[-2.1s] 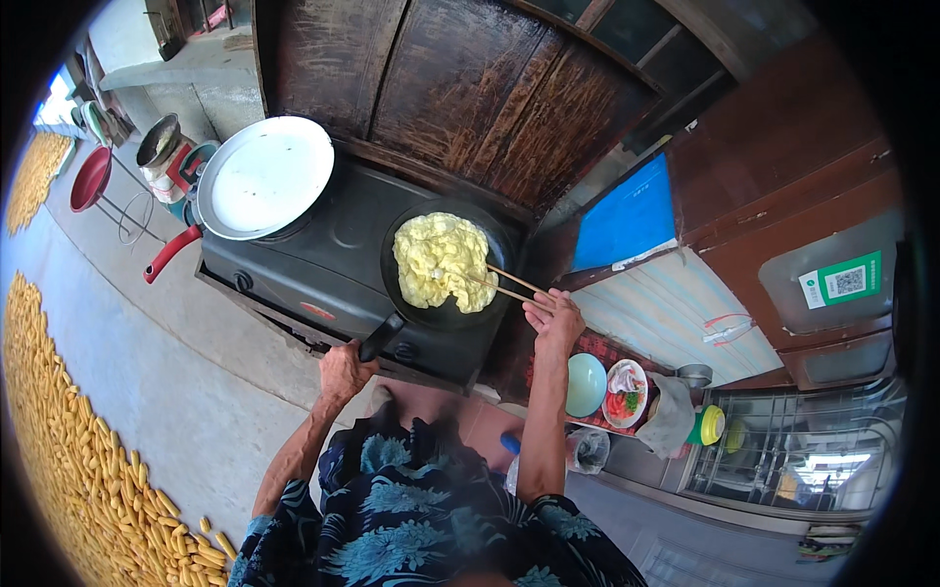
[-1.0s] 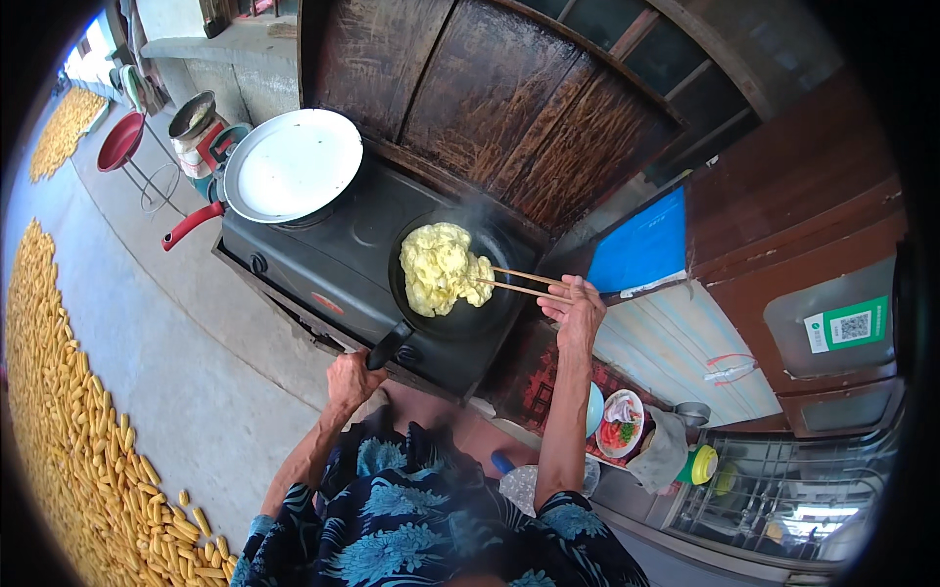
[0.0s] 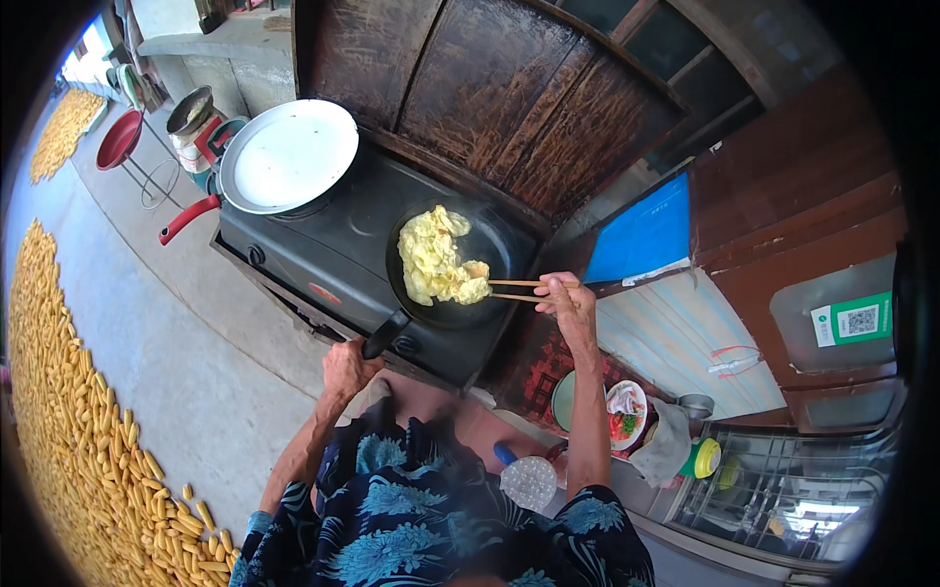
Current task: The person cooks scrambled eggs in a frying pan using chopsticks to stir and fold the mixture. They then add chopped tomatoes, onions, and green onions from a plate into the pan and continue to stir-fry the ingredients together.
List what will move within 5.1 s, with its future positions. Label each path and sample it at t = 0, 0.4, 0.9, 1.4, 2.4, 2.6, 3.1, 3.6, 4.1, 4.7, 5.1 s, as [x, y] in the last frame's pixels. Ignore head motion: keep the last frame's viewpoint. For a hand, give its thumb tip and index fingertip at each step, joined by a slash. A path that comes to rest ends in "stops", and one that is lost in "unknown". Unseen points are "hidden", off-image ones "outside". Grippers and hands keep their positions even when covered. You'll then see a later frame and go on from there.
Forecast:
wooden chopsticks: [529, 291] [506, 299] [507, 260] [473, 258] [500, 240] [494, 266] [507, 255] [481, 306] [476, 272] [488, 293] [471, 299]
right hand: [556, 276]/[544, 279] [527, 285]/[517, 288] [556, 244]/[541, 249] [530, 244]/[515, 252] [556, 254]/[540, 254] [541, 253]/[523, 257] [556, 256]/[541, 253] [518, 293]/[506, 296] [482, 271]/[479, 270] [511, 273]/[499, 278] [492, 302]/[486, 297]

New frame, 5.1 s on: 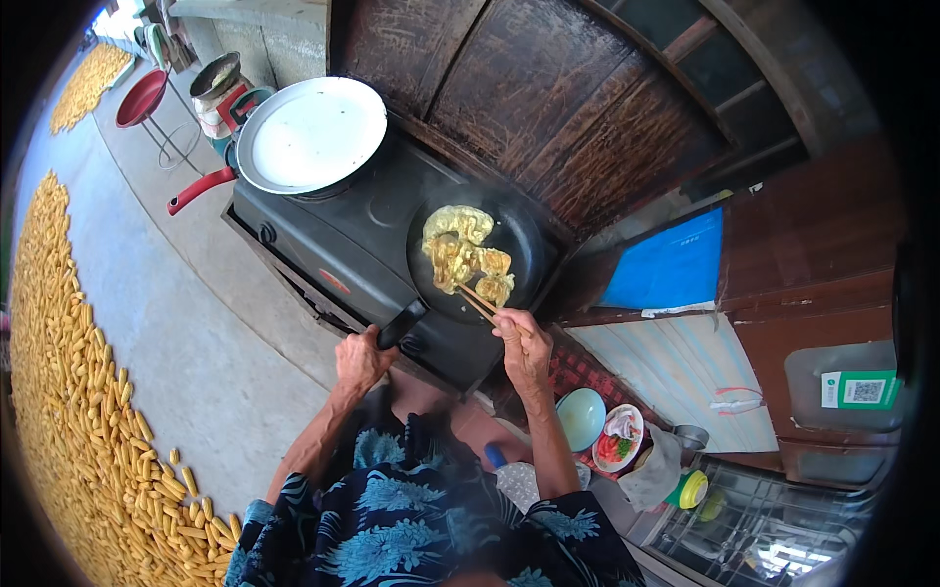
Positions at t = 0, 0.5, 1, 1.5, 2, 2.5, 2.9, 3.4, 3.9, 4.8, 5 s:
wooden chopsticks: [489, 310] [502, 287] [506, 255] [528, 304] [521, 296] [530, 312] [516, 299] [528, 304] [524, 255] [554, 245] [490, 238]
right hand: [511, 316]/[505, 309] [533, 281]/[519, 277] [507, 231]/[505, 241] [557, 292]/[544, 296] [551, 277]/[535, 281] [558, 301]/[544, 301] [548, 284]/[533, 287] [572, 295]/[556, 294] [570, 262]/[552, 262] [598, 263]/[578, 252] [518, 237]/[505, 235]

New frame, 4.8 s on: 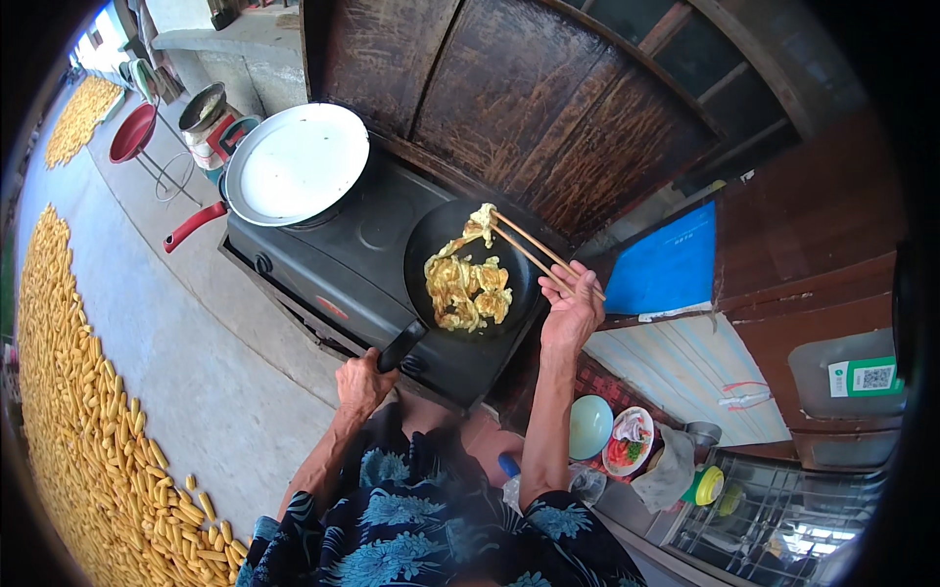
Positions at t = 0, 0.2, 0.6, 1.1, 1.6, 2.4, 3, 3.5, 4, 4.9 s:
wooden chopsticks: [545, 257] [479, 255] [506, 269] [513, 267] [465, 280] [477, 297] [490, 283] [457, 270] [518, 270] [498, 281]
scrambled eggs: [467, 283] [460, 280] [463, 284] [459, 286] [446, 290] [452, 291] [453, 294] [445, 290] [461, 293] [460, 296]
right hand: [590, 272]/[570, 262] [507, 252]/[494, 251] [541, 264]/[528, 264] [531, 265]/[522, 261] [493, 280]/[483, 275] [481, 292]/[475, 288] [505, 274]/[494, 275] [462, 271]/[458, 268] [534, 272]/[528, 269] [507, 294]/[506, 286]

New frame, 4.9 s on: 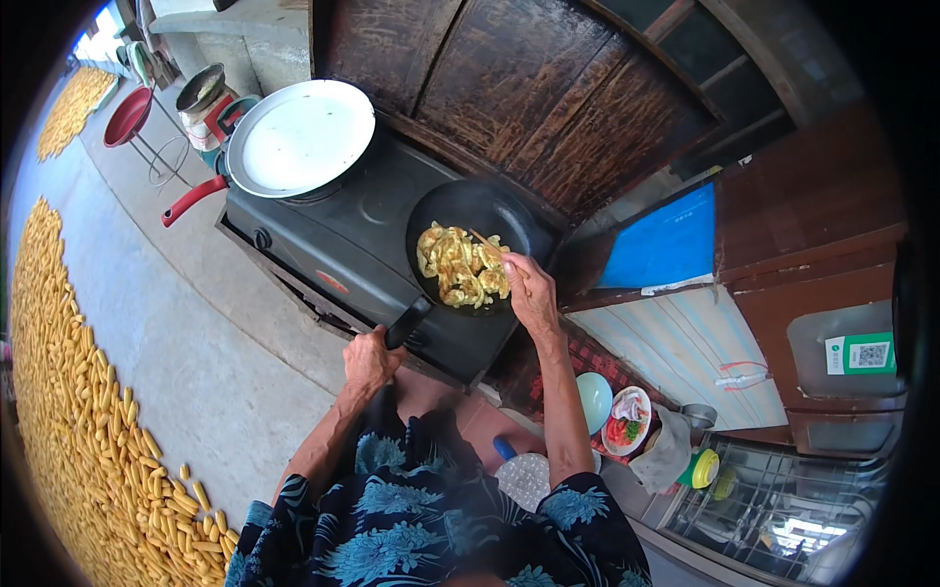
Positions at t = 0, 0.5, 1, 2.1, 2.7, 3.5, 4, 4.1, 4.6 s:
wooden chopsticks: [499, 252] [522, 260] [530, 275] [493, 281] [516, 297] [619, 403] [663, 488] stops
scrambled eggs: [463, 266] [465, 267] [464, 272] [461, 277] [465, 277] [489, 289] stops
left hand: [395, 350]/[385, 339] [395, 349]/[384, 337] [393, 348]/[384, 340] [394, 346]/[383, 342] [392, 351]/[383, 335] [546, 461]/[547, 450] [589, 411]/[589, 408] [594, 410]/[592, 405] [611, 412]/[603, 400]
right hand: [509, 265]/[507, 258] [529, 271]/[528, 264] [537, 276]/[535, 271] [505, 281]/[502, 281] [530, 301]/[529, 295] [642, 426]/[629, 406] [677, 526]/[673, 510] stops

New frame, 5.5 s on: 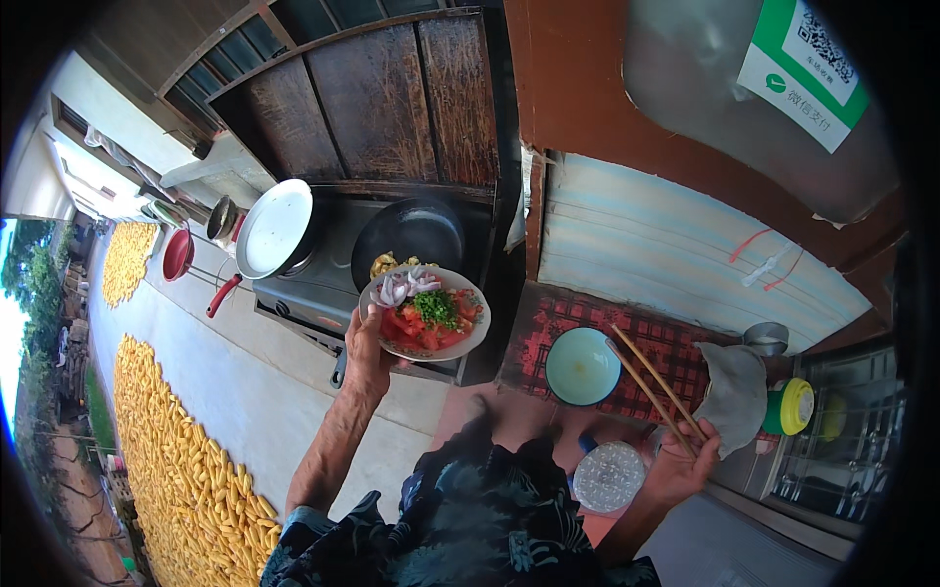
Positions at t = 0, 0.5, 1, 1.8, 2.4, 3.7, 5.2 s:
wooden chopsticks: [658, 390] [605, 399] [547, 343] [402, 276] [431, 251] [565, 320] [728, 425]
white floral plate: [425, 313] [398, 254] [370, 244] [365, 250] [364, 248] [435, 320] [630, 427]
chopped tomatoes, onions and green onions: [426, 308] [421, 235] stops
left hand: [377, 301]/[388, 297] [357, 218]/[367, 231] [339, 210]/[349, 224] [330, 223]/[348, 232] [327, 222]/[346, 230] [373, 311]/[392, 296] [563, 336]/[593, 335]
right hand: [721, 446]/[706, 419] [673, 460]/[658, 434] [620, 381]/[602, 362] [453, 272]/[436, 268] [464, 257]/[456, 253] [626, 358]/[609, 337] [758, 478]/[750, 455]

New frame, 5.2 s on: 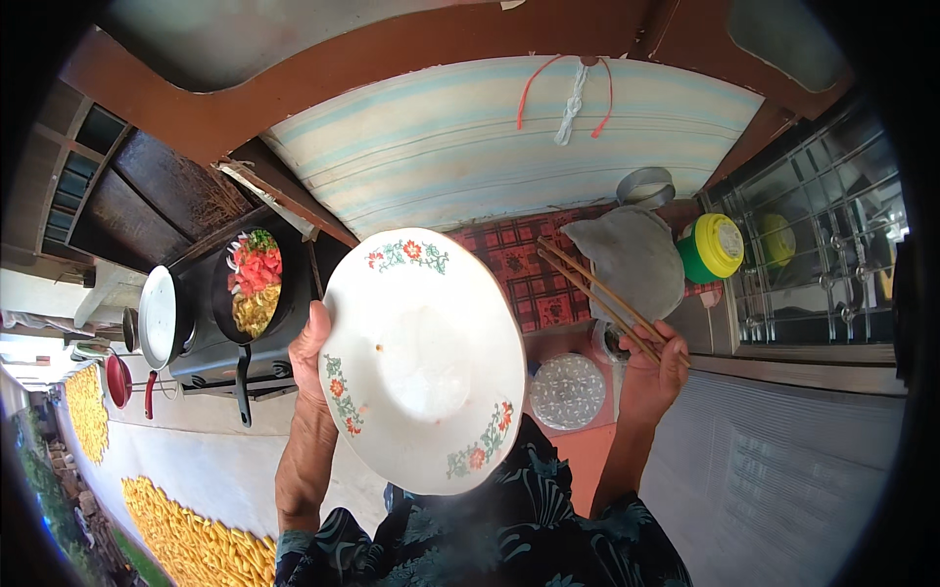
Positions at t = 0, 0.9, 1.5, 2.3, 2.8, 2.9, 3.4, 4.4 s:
wooden chopsticks: [609, 301] [682, 322] [679, 317] [538, 278] [295, 291] [279, 281] [242, 285] [231, 282]
white floral plate: [421, 361] [509, 391] [535, 292] [524, 290] stops
chopped tomatoes, onions and green onions: [256, 261] [256, 261] [256, 261] [256, 261] [256, 261] [256, 261] [237, 275] [233, 280]
pale green bowl: [432, 307] [432, 307] [432, 307] [429, 314] [229, 381] [209, 391] [208, 405] [212, 408]
left hand: [308, 304]/[368, 283] [425, 321]/[463, 318] [506, 301]/[509, 290] [427, 331]/[422, 314] [241, 404]/[253, 381] [220, 413]/[233, 393] [220, 425]/[234, 407] [223, 427]/[238, 405]
right hand: [684, 346]/[661, 323] [730, 381]/[717, 361] [729, 374]/[713, 353] [626, 304]/[598, 286] [316, 289]/[319, 279] [291, 281]/[294, 270] [245, 289]/[248, 278] [241, 292]/[238, 283]

